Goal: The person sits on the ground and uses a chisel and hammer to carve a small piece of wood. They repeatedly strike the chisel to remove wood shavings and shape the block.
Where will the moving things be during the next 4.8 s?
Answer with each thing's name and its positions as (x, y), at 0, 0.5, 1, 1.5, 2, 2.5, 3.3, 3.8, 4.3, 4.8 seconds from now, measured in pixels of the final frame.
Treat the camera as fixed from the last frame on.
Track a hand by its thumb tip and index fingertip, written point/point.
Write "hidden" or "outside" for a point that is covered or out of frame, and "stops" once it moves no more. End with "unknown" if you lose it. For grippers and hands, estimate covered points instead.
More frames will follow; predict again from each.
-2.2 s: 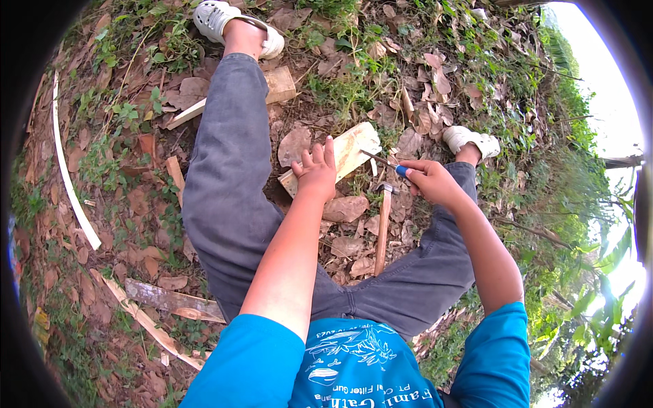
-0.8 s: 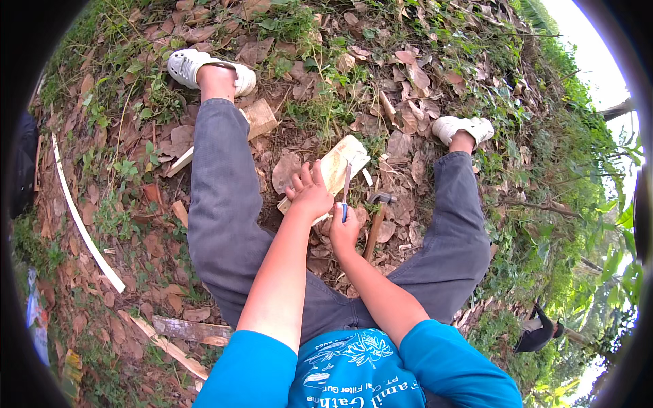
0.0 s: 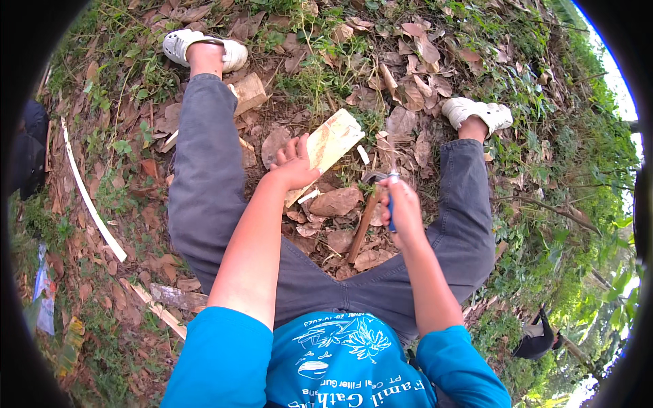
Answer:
blue-handled chisel: (393, 182) (366, 185) (373, 169) (376, 158) (374, 158) (361, 146) (333, 115) (335, 126) (339, 123) (347, 126)
wooden-handled claw hammer: (364, 219) (364, 219) (364, 219) (364, 219) (364, 219) (364, 219) (364, 219) (360, 206) (364, 205) (458, 236)
pale wood block being carved: (321, 153) (322, 154) (323, 150) (322, 150) (323, 150) (324, 151) (323, 166) stops
right hand: (396, 179)/(384, 184) (372, 188)/(364, 178) (381, 169)/(373, 163) (392, 168)/(385, 151) (386, 166)/(385, 153) (370, 147)/(369, 145) (375, 180)/(373, 182) (347, 200)/(359, 196) (353, 203)/(371, 194) (443, 213)/(449, 186)

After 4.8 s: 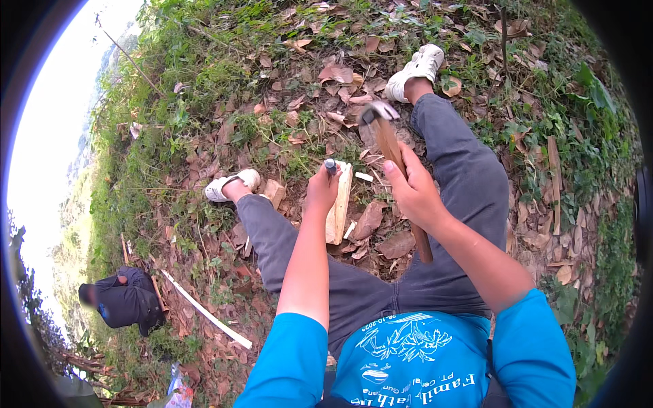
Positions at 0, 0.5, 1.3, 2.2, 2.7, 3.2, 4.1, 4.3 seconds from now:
blue-handled chisel: (331, 167) (329, 167) (334, 170) (343, 174) (353, 198) (352, 206) (347, 220) (347, 223)
wooden-handled claw hammer: (396, 168) (346, 147) (366, 142) (404, 190) (402, 187) (410, 187) (399, 197) (400, 199)
left hand: (338, 172)/(335, 167) (338, 171)/(332, 168) (343, 174)/(338, 170) (342, 172)/(349, 188) (364, 189)/(364, 200) (364, 205)/(361, 211) (352, 231)/(344, 228) (353, 228)/(348, 236)
right hand: (390, 165)/(389, 145) (342, 175)/(341, 127) (349, 182)/(345, 149) (394, 185)/(391, 171) (393, 180)/(393, 178) (403, 176)/(406, 180) (390, 183)/(393, 188) (391, 182)/(394, 186)

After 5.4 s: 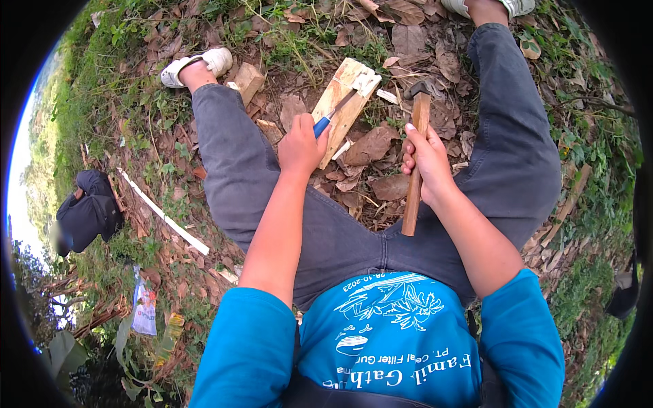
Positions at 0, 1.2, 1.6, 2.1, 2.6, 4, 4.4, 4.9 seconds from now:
blue-handled chisel: (328, 118) (339, 106) (336, 100) (338, 95) (370, 77) (320, 86) stops
wooden-handled claw hammer: (416, 155) (416, 153) (383, 173) (350, 164) stops
left hand: (328, 129)/(310, 125) (337, 118)/(322, 111) (332, 113)/(318, 104) (330, 110)/(322, 100) (361, 56)/(364, 50) (337, 80)/(311, 76) stops
right hand: (408, 125)/(407, 132) (406, 125)/(402, 122) (373, 157)/(372, 149) (345, 165)/(349, 155) (340, 162)/(343, 160) (341, 162)/(344, 158) stops

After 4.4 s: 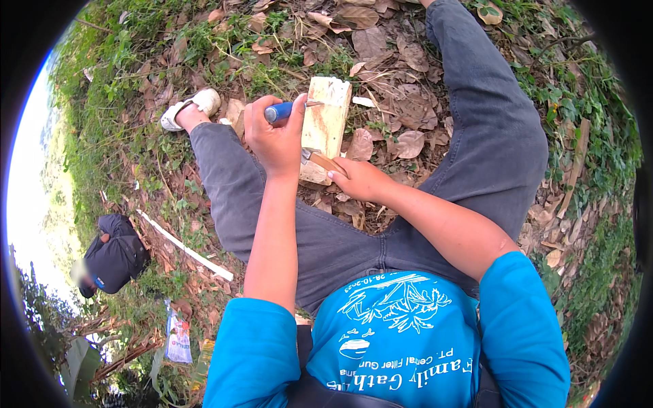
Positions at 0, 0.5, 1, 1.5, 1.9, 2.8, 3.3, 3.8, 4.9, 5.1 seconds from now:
blue-handled chisel: (291, 108) (291, 109) (291, 108) (297, 117) (308, 103) (319, 91) (312, 101) (319, 113) (283, 126) (285, 122)
wooden-handled claw hammer: (341, 171) (340, 173) (340, 172) (339, 172) (423, 146) (353, 139) (393, 135) (363, 166) stops
left hand: (305, 98)/(280, 103) (303, 99)/(278, 101) (304, 98)/(277, 100) (317, 102)/(303, 105) (324, 92)/(316, 98) (329, 88)/(318, 90) (331, 102)/(318, 101) (315, 132)/(304, 120) (286, 131)/(273, 123) (288, 126)/(275, 119)
right hand: (331, 174)/(334, 168) (331, 174)/(334, 167) (331, 174)/(334, 167) (331, 174)/(337, 170) (406, 122)/(404, 128) (329, 149)/(323, 100) (375, 118)/(374, 115) (341, 151)/(349, 153) (343, 153)/(346, 158) (342, 153)/(346, 159)

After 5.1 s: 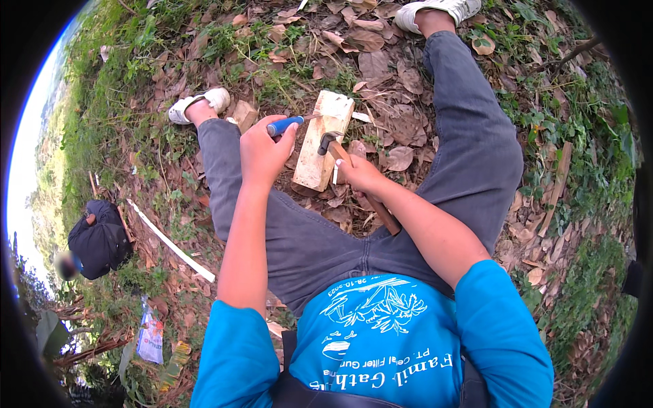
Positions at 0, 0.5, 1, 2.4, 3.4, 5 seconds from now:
blue-handled chisel: (292, 122) (295, 117) (297, 106) (313, 97) hidden (287, 82)
wooden-handled claw hammer: (357, 176) (356, 177) (355, 177) (355, 124) (356, 180) (359, 179)
left hand: (294, 126)/(283, 119) (298, 116)/(288, 114) (302, 104)/(289, 104) (327, 96)/(316, 92) (306, 129)/(305, 122) (300, 83)/(292, 76)
right hand: (337, 161)/(340, 168) (336, 161)/(338, 168) (335, 160)/(338, 168) (322, 112)/(328, 103) (335, 161)/(341, 169) (341, 161)/(342, 169)

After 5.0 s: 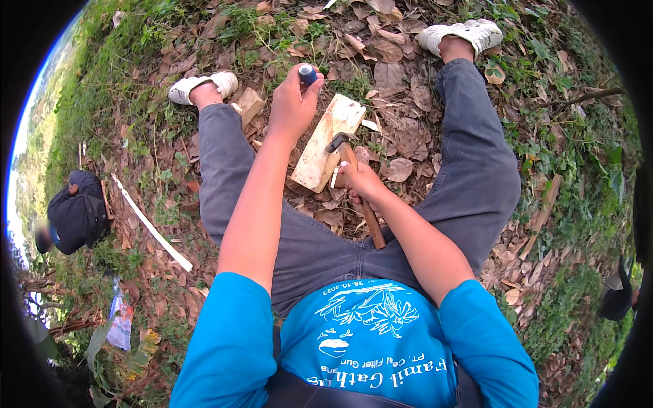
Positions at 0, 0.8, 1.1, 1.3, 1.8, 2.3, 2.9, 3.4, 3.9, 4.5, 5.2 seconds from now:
blue-handled chisel: (308, 76) (312, 81) (307, 85) (314, 80) (314, 87) (316, 88) (307, 128) (308, 153) (297, 134) (311, 97) (306, 103)
wooden-handled claw hammer: (358, 184) (357, 184) (363, 175) (394, 111) (350, 46) (375, 156) (363, 174) stops
left hand: (321, 79)/(314, 71) (325, 84)/(317, 77) (318, 86)/(312, 79) (322, 87)/(316, 78) (326, 92)/(318, 83) (320, 95)/(316, 85) (301, 144)/(298, 131) (307, 166)/(297, 161) (296, 143)/(286, 142) (310, 112)/(301, 101) (308, 103)/(304, 91)
right hand: (343, 164)/(341, 172) (341, 163)/(341, 173) (350, 156)/(352, 163) (371, 98)/(374, 89) (321, 66)/(326, 43) (361, 142)/(363, 139) (348, 159)/(350, 156) (348, 159)/(348, 157) stops

